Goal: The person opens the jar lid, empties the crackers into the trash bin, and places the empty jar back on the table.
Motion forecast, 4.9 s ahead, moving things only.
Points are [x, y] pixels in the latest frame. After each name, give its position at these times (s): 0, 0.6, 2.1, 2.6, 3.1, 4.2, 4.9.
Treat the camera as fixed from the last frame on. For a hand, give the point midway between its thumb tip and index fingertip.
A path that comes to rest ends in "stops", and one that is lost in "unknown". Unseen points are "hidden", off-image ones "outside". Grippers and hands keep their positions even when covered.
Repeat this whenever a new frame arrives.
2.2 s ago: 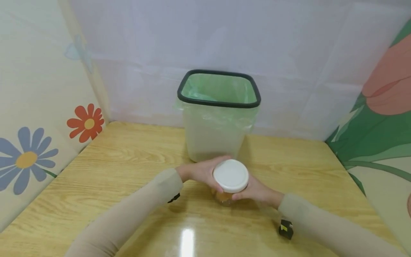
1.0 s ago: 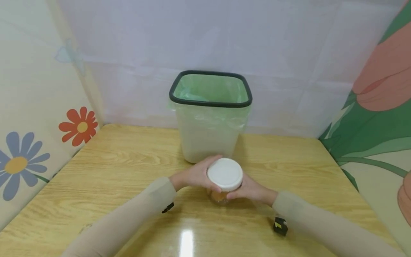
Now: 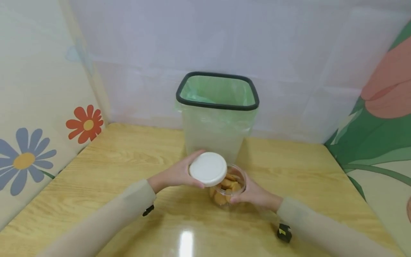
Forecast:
white round jar lid: [208, 168] [196, 170] [180, 184] stops
left hand: [198, 168] [186, 169] [170, 182] [168, 180] [160, 154] [159, 145] [158, 139]

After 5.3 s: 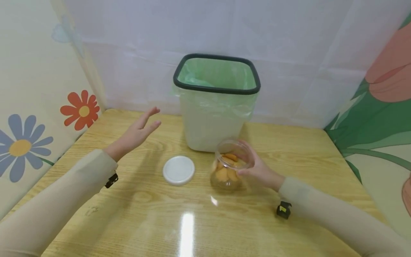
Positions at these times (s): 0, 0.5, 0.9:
clear plastic jar: [231, 163] [238, 158] [244, 154]
bunch of orange crackers: [226, 168] [233, 164] [237, 161]
left hand: [152, 113] [152, 91] [157, 79]
right hand: [230, 155] [239, 148] [249, 146]

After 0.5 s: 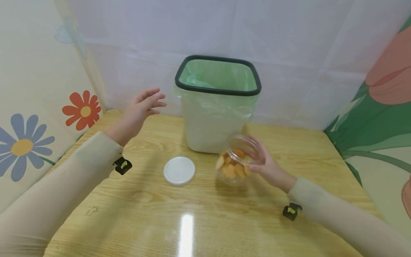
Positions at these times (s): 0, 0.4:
left hand: [153, 92] [159, 80]
right hand: [240, 149] [249, 146]

